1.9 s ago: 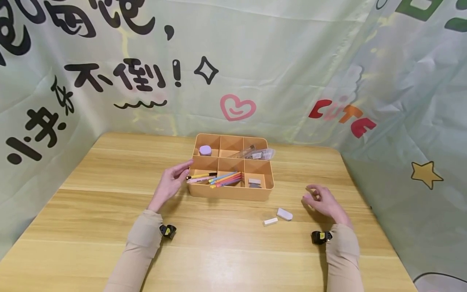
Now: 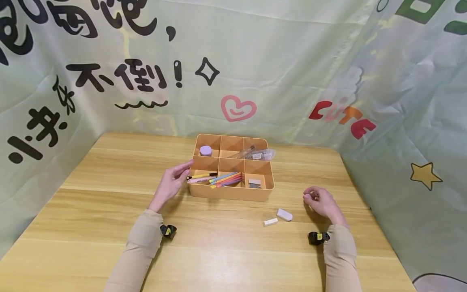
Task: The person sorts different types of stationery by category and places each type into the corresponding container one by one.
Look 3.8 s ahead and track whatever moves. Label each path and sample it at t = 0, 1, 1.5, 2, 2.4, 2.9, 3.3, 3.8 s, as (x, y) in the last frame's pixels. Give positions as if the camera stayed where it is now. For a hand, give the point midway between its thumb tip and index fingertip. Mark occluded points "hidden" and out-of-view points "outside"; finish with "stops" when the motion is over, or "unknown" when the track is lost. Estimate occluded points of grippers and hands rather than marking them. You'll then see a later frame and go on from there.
pink eraser: (307, 197) (306, 187) (292, 171) (274, 164) (262, 165) hidden hidden hidden
right hand: (309, 197) (308, 186) (293, 172) (275, 165) (264, 166) (257, 172) (258, 177) (259, 179)

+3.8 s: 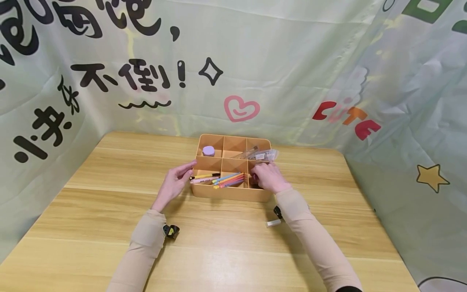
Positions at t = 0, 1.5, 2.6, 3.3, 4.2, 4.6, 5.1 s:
wide pale lavender eraser: (287, 216) (287, 216) (287, 216) (286, 214) (285, 214) (287, 201) (280, 174)
right hand: (262, 180) (268, 176) (290, 200) (289, 215) (288, 216) (290, 204) (283, 178)

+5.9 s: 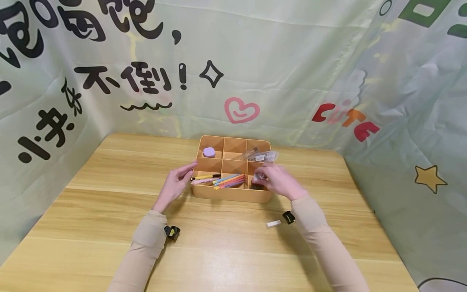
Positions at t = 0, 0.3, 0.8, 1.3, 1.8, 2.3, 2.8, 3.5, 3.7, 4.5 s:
right hand: (259, 180) (258, 186) (256, 183) (276, 180) (284, 186) (280, 210) (278, 221) (277, 224) stops

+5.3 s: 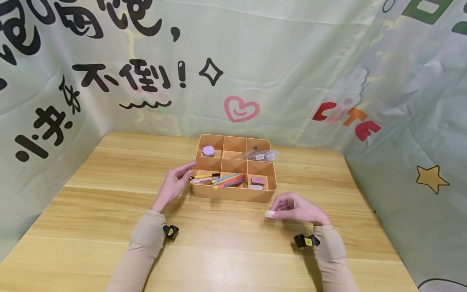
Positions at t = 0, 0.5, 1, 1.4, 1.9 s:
slim white eraser: (271, 214) (273, 201) (269, 180) (261, 178) (259, 182)
right hand: (277, 218) (279, 203) (272, 183) (264, 181) (264, 177)

